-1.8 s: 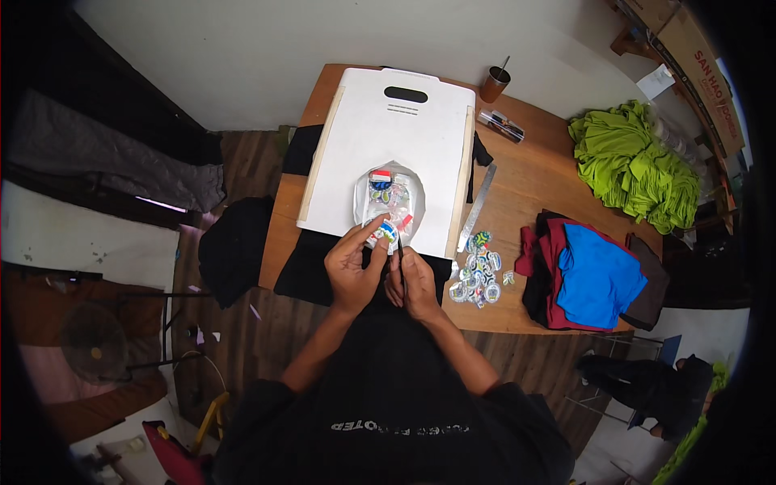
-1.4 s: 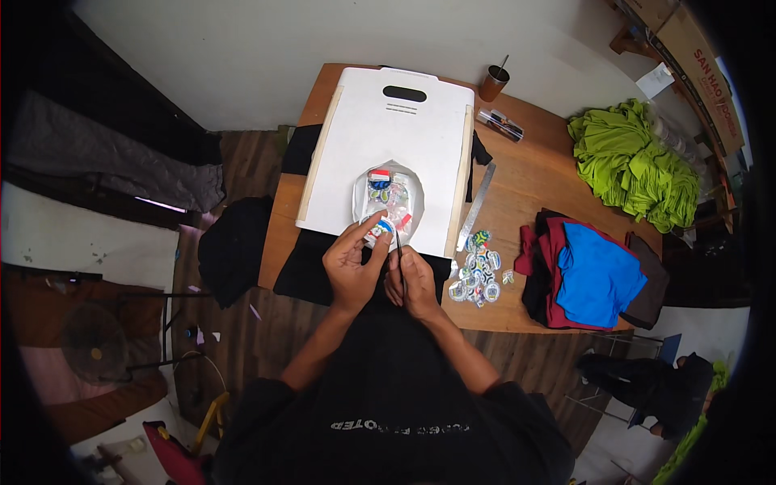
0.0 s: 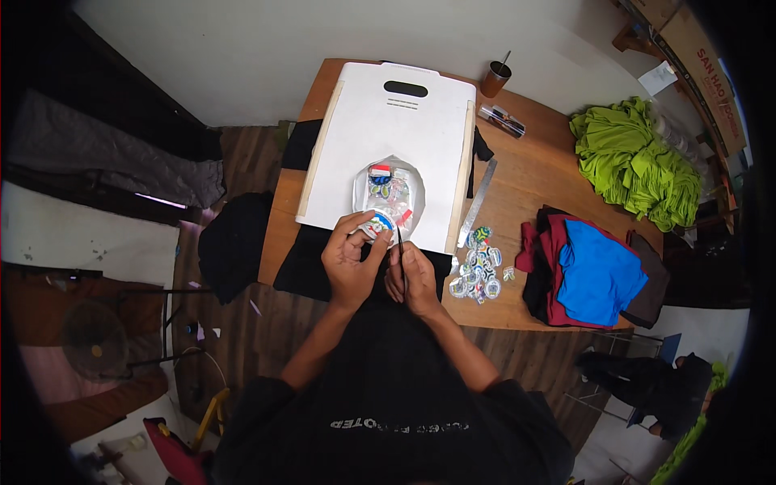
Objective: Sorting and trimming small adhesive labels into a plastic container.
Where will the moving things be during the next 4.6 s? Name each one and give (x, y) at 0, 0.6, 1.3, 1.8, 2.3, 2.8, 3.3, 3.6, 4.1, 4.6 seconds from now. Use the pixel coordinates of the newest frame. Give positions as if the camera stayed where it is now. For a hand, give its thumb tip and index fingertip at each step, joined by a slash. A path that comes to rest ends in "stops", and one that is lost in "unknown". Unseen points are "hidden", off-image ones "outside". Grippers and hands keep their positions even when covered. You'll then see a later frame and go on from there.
round white label with blue and green logo: (380, 226) (387, 227) (398, 221) (402, 218) (406, 221) (416, 219) (423, 219) (422, 219) (424, 220) (411, 226)
small black thread snips: (400, 249) (422, 230) (434, 228) (438, 228) (439, 231) (450, 229) (455, 230) (454, 230) (457, 230) (447, 234)
left hand: (380, 232)/(366, 207) (382, 239)/(360, 207) (373, 217)/(367, 195) (383, 214)/(375, 191) (381, 213)/(376, 191) (370, 206)/(369, 192) (367, 196)/(370, 178) (354, 203)/(366, 194) (379, 217)/(373, 194) (390, 218)/(396, 212)
right hand: (406, 248)/(387, 260) (398, 228)/(396, 229) (408, 219)/(411, 224) (411, 219)/(414, 223) (413, 222)/(418, 227) (424, 218)/(426, 224) (431, 219)/(432, 225) (431, 218)/(433, 224) (432, 218)/(433, 224) (420, 226)/(423, 230)

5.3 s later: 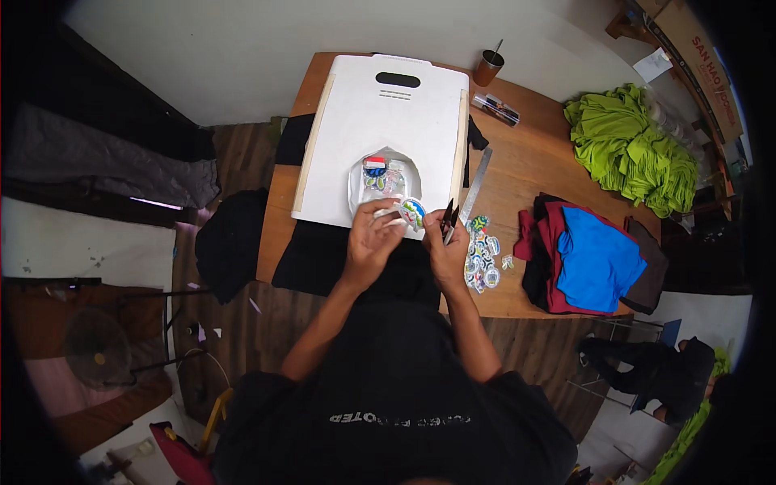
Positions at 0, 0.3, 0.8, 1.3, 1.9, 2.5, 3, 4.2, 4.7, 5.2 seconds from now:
round white label with blue and green logo: (412, 213) (405, 213) (384, 201) stops
small black thread snips: (449, 221) (441, 220) (415, 237) (402, 234) stops
left hand: (395, 222)/(389, 199) (405, 225)/(407, 207) (387, 210)/(378, 184) stops
right hand: (423, 214)/(423, 219) (413, 216)/(415, 219) (417, 225)/(396, 222) (404, 236)/(382, 235) (408, 234)/(384, 236) stops

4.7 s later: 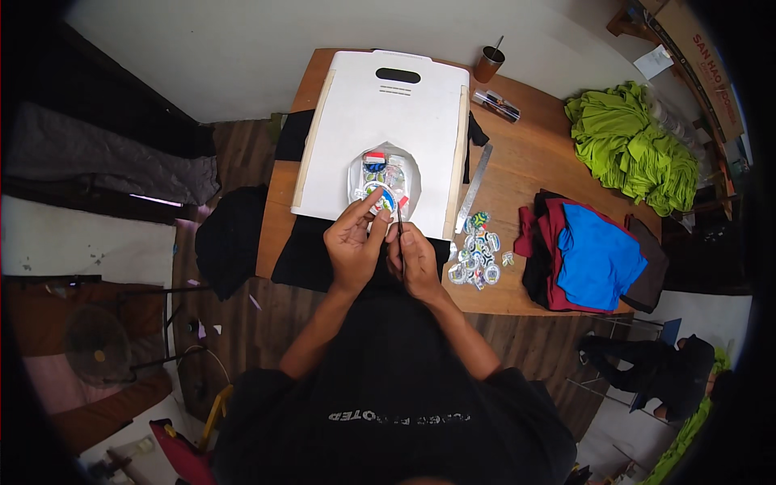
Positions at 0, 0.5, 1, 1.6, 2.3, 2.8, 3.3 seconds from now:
round white label with blue and green logo: (382, 199) (382, 199) (384, 199) (382, 200) (378, 198) (380, 198) (370, 187)
left hand: (382, 211)/(375, 183) (382, 210)/(375, 182) (383, 210)/(377, 182) (381, 212)/(376, 185) (380, 208)/(373, 180) (382, 207)/(374, 179) (372, 199)/(362, 173)

